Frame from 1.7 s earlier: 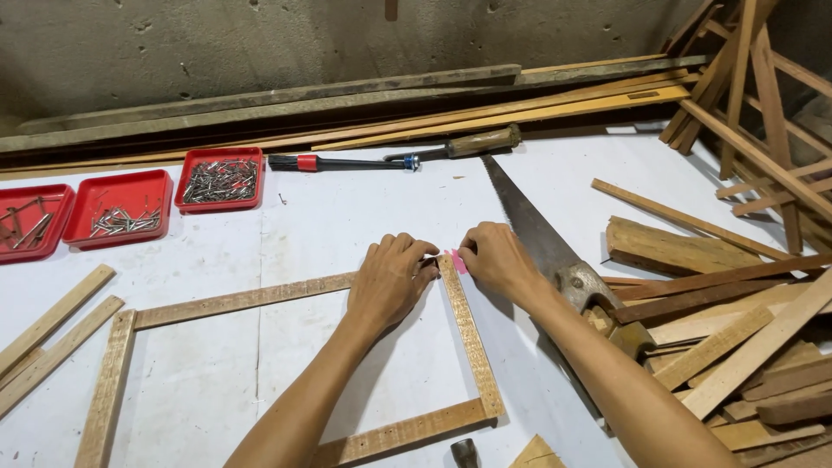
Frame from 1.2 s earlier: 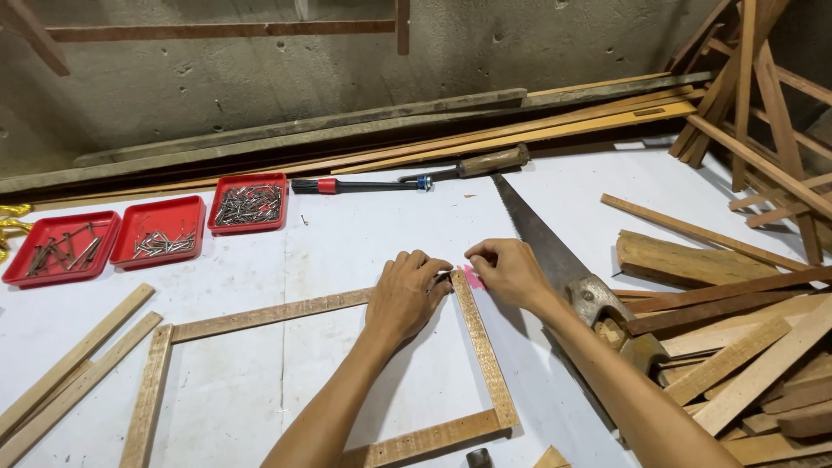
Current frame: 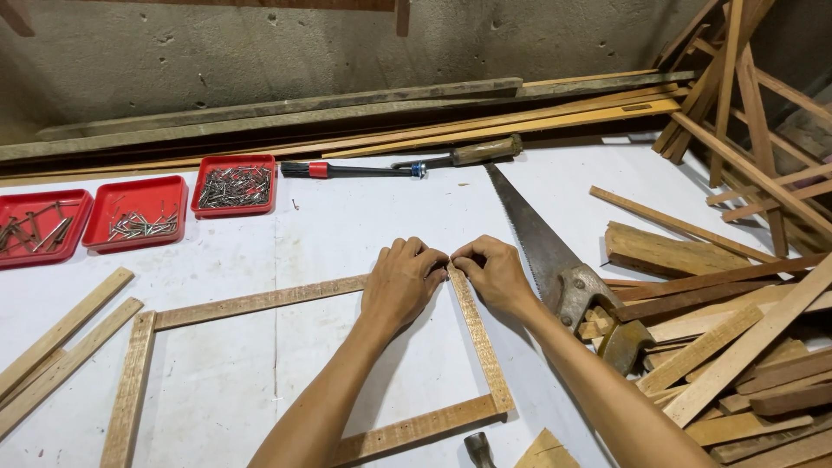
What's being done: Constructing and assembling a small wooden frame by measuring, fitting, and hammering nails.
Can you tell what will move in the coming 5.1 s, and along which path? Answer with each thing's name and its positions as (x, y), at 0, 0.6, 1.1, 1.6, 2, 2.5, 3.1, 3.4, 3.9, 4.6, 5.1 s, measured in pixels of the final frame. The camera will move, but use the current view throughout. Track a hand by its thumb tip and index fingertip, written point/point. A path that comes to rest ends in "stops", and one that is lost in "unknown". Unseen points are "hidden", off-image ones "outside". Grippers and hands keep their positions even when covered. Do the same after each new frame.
claw hammer with wooden handle: (480, 452) (480, 452) (480, 452) outside (377, 454) (335, 379) (380, 282) (384, 280) (393, 287) (388, 292) (391, 302)
left hand: (446, 276)/(442, 265) (442, 276)/(433, 272) (436, 343)/(431, 326) outside outside (386, 393)/(357, 395) (407, 276)/(424, 237) (410, 273)/(424, 234) (416, 275)/(431, 231) (408, 276)/(420, 222) (413, 295)/(427, 242)
right hand: (457, 261)/(456, 262) (472, 267)/(459, 252) (493, 354)/(479, 312) outside outside (490, 356)/(493, 312) (446, 282)/(459, 262) stops

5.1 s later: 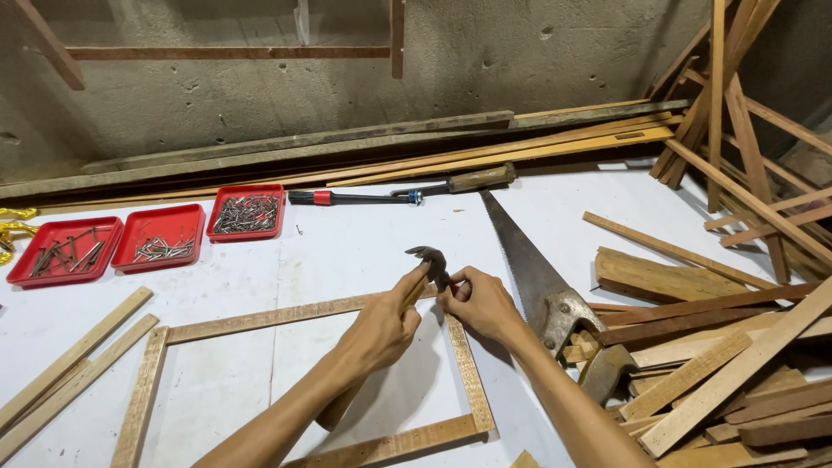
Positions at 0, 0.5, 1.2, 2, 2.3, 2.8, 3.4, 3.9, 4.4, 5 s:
claw hammer with wooden handle: (390, 322) (385, 322) (321, 384) outside outside outside outside outside hidden hidden
left hand: (407, 315)/(421, 266) (404, 310)/(411, 266) (340, 394)/(346, 326) outside outside outside outside (395, 434)/(405, 369) (424, 297)/(415, 274) (436, 292)/(428, 286)
right hand: (439, 300)/(452, 290) (440, 297)/(452, 287) (415, 345)/(421, 306) outside outside outside outside/(315, 424) (447, 369)/(454, 332) (459, 291)/(462, 278) (451, 287)/(452, 285)

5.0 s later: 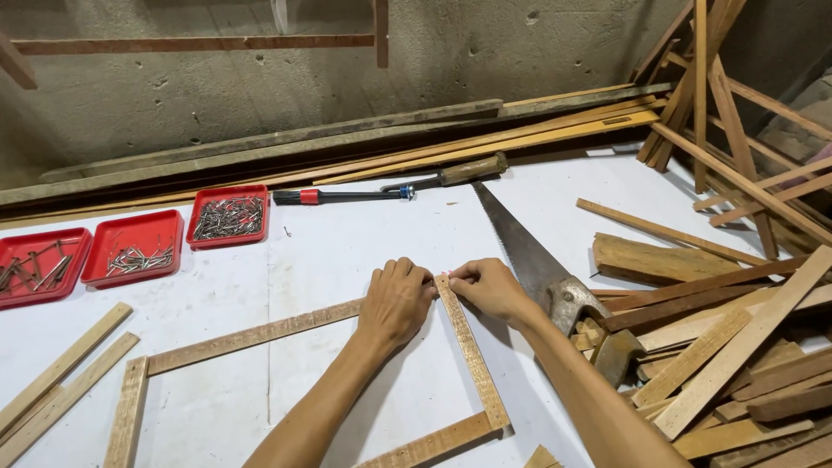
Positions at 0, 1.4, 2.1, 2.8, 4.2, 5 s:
left hand: (436, 290)/(428, 284) (432, 289)/(423, 279) (430, 276)/(423, 285) (431, 269)/(425, 276) (433, 272)/(429, 276) (414, 325)/(408, 311)
right hand: (451, 284)/(451, 282) (447, 275)/(447, 281) (445, 269)/(446, 278) (446, 270)/(445, 275) (453, 272)/(450, 277) (457, 320)/(459, 296)

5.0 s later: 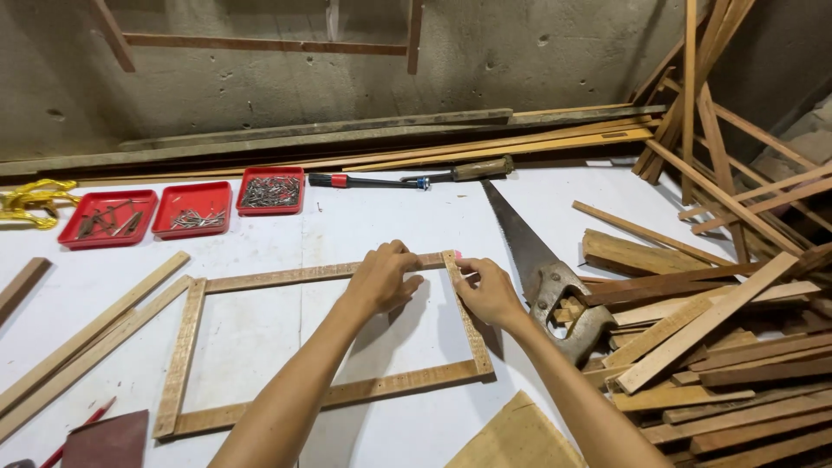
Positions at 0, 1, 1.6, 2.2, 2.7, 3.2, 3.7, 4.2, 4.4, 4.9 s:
rectangular wooden frame: (328, 335) (343, 318) (347, 315) (340, 329) (339, 330) (335, 332) (343, 336) (332, 321) (335, 327) (335, 327)
left hand: (419, 282)/(415, 271) (410, 386)/(395, 386) (305, 426)/(298, 404) (143, 447)/(151, 428) (143, 434)/(156, 421) (144, 430)/(151, 428) (166, 419)/(172, 426) (138, 427)/(133, 407) (48, 454)/(51, 429) outside
right hand: (457, 280)/(459, 263) (479, 347)/(477, 357) (390, 373)/(399, 353) (169, 452)/(182, 418) (151, 446)/(168, 424) (156, 447)/(171, 428) (171, 443)/(186, 430) (160, 435)/(168, 406) (105, 438)/(104, 408) outside/(8, 410)

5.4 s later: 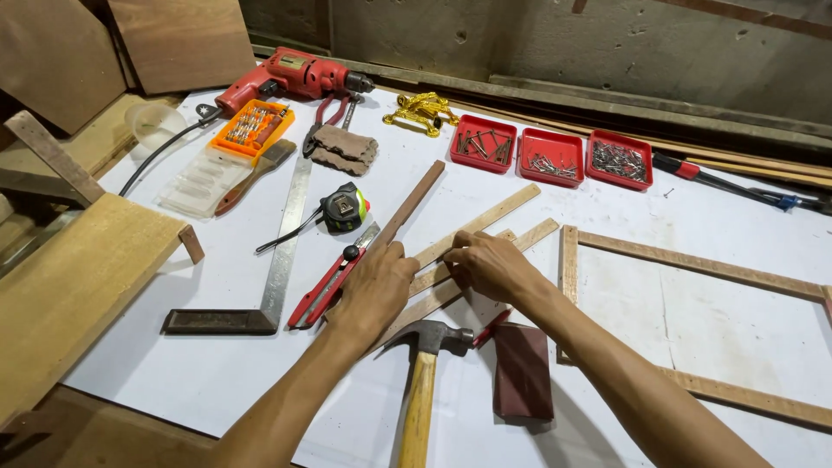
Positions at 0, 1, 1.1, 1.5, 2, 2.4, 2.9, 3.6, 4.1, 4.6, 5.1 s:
short wooden strip: (449, 270) (622, 346) (675, 361) (744, 383) (746, 404) outside outside outside stops
left hand: (404, 269)/(410, 271) (578, 374)/(571, 360) (620, 387)/(609, 374) (692, 400)/(686, 387) (706, 422)/(695, 398) outside outside (780, 419)/(788, 382) (549, 381)/(547, 349) (433, 303)/(420, 286) (414, 273)/(394, 263)
right hand: (455, 265)/(445, 258) (602, 353)/(608, 339) (654, 373)/(652, 353) (732, 391)/(722, 366) (726, 428)/(732, 383) outside outside outside (595, 371)/(579, 325) (485, 293)/(470, 255) (442, 246)/(430, 230)

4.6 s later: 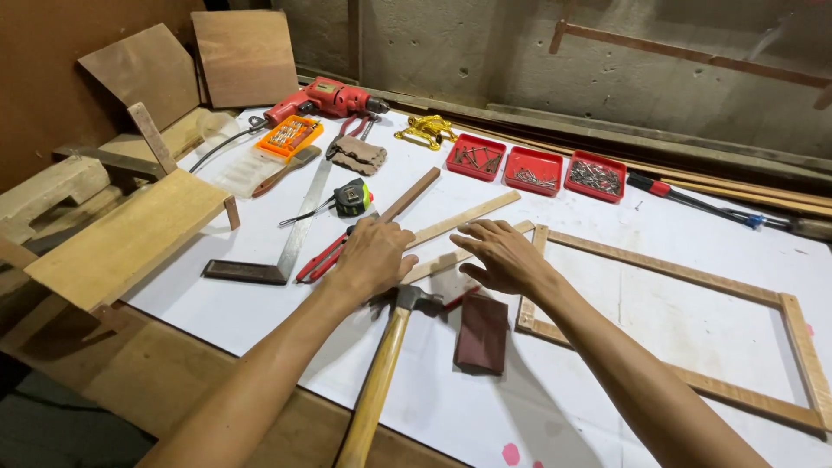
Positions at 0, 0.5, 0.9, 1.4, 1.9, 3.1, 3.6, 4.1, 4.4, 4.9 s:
long pale wooden strip: (429, 234) (432, 235) (432, 229) (527, 244) (639, 322) (656, 327) (646, 322) (642, 324) stops
left hand: (415, 262)/(407, 249) (408, 248)/(394, 240) (405, 242)/(394, 234) (503, 270)/(488, 258) (614, 343)/(616, 336) (609, 337)/(614, 322) (599, 332)/(604, 325) (603, 327)/(607, 328) (605, 332)/(605, 330) (606, 324)/(599, 333)
right hand: (463, 267)/(454, 235) (436, 233)/(428, 219) (437, 225)/(428, 214) (545, 250)/(539, 237) (677, 334)/(667, 316) (685, 331)/(685, 315) (675, 330)/(694, 311) (676, 330)/(690, 332) stops

